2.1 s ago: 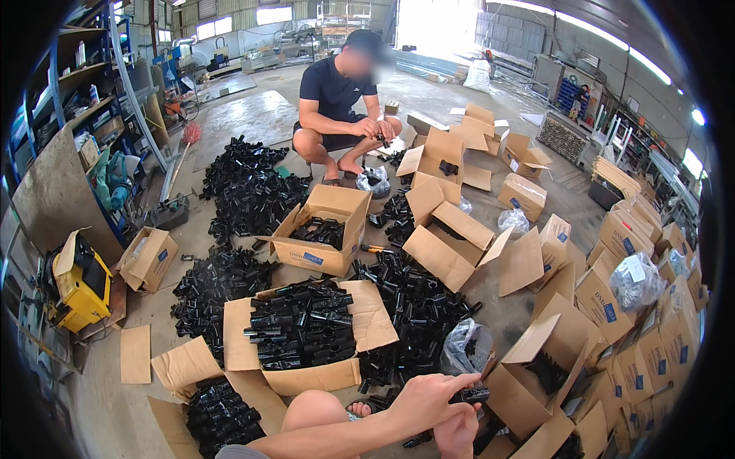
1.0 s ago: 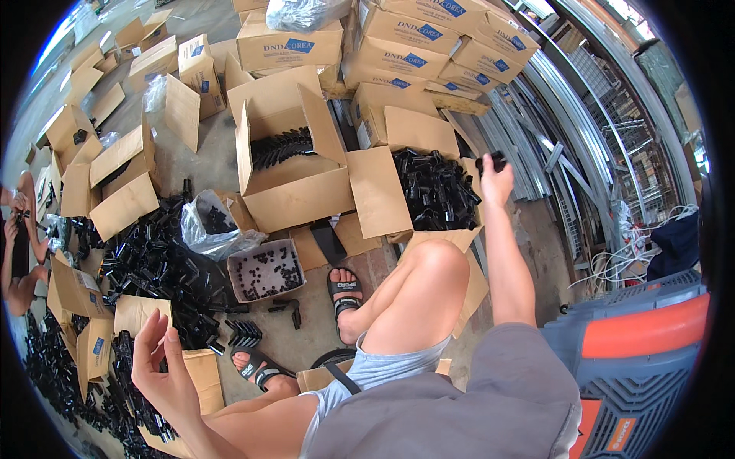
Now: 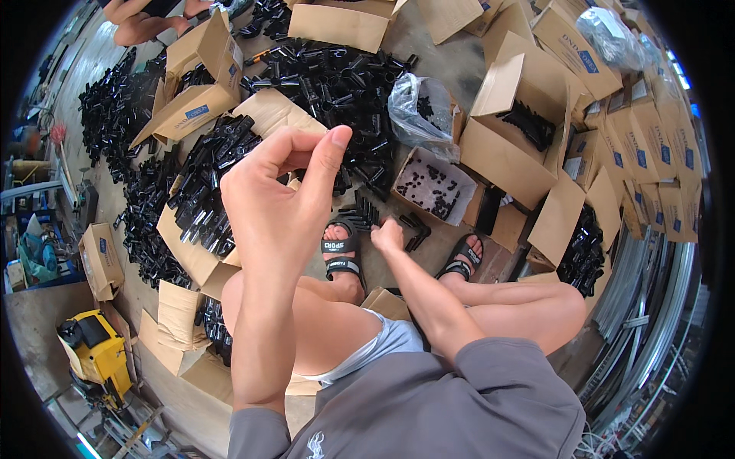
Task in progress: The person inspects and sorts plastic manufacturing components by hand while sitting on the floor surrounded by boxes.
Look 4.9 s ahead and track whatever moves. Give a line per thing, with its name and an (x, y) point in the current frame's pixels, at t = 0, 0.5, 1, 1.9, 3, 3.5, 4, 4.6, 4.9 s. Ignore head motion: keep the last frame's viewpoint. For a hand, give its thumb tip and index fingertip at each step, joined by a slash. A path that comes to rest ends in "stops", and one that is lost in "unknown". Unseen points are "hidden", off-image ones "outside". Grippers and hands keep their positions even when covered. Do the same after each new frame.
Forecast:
black elbow pipe connector: hidden (388, 204) (385, 171) (412, 193) (415, 204) (426, 201) (422, 205) (430, 151) (428, 152)
left hand: (340, 133)/(329, 148) (380, 213)/(373, 183) (402, 200)/(390, 171) (419, 215)/(403, 192) (393, 237)/(398, 216) (412, 235)/(410, 201) (398, 239)/(404, 207) (434, 163)/(414, 115) (434, 169)/(414, 118)
right hand: (375, 226)/(383, 225) (395, 220)/(397, 216) (416, 209)/(412, 210) (425, 224)/(429, 210) (412, 222)/(417, 188) (429, 210)/(437, 180) (423, 214)/(429, 182) (472, 157)/(465, 132) (471, 159)/(461, 130)

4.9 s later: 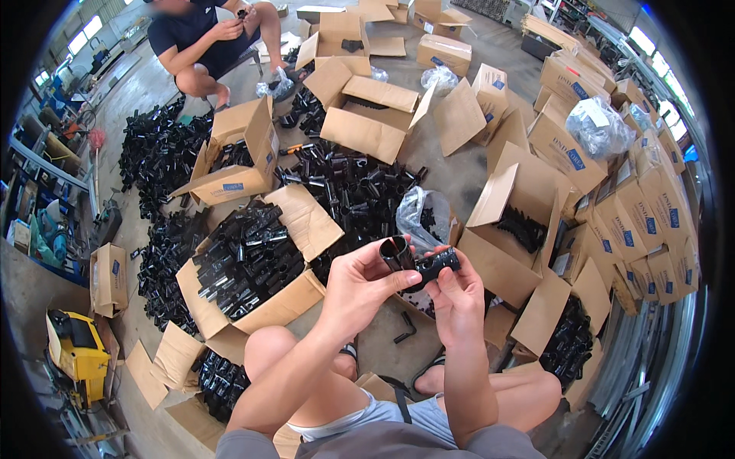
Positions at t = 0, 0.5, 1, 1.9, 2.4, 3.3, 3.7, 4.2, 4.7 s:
black elbow pipe connector: (416, 263) (369, 238) (383, 238) (347, 208) (370, 213) (400, 233) (407, 243) stops
left hand: (417, 276)/(408, 238) (371, 252)/(357, 221) (383, 253)/(372, 230) (323, 202)/(334, 196) (342, 211)/(357, 204) (396, 255)/(387, 215) (407, 266)/(399, 221) (407, 270)/(403, 226) (409, 270)/(406, 225)
right hand: (446, 269)/(443, 246) (457, 224)/(452, 222) (424, 211)/(426, 209) (426, 221)/(426, 212) (405, 231)/(416, 224) (418, 243)/(414, 232) (427, 252)/(420, 239) stops

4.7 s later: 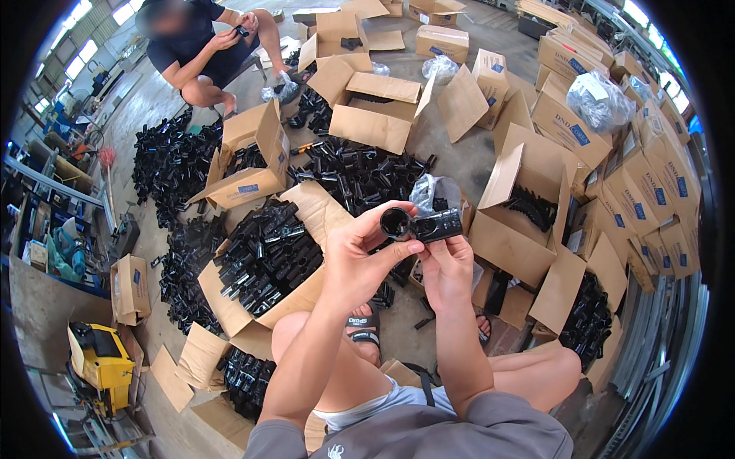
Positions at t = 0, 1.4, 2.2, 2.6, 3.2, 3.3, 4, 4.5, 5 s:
black elbow pipe connector: (418, 226) (421, 245) (410, 235) (433, 237) (417, 225) (418, 225) (412, 220) stops
small black nut: hidden hidden hidden hidden (450, 218) (440, 222) (422, 224) stops
left hand: (417, 246)/(411, 204) (413, 237)/(419, 231) (398, 233)/(399, 226) (419, 234)/(416, 221) (412, 230)/(401, 216) (412, 231)/(400, 215) (412, 235)/(399, 219) stops
right hand: (435, 234)/(432, 223) (430, 243)/(442, 222) (454, 277)/(454, 272) (458, 271)/(458, 268) (459, 219)/(463, 213) (444, 224)/(450, 215) (423, 228)/(428, 218) stops

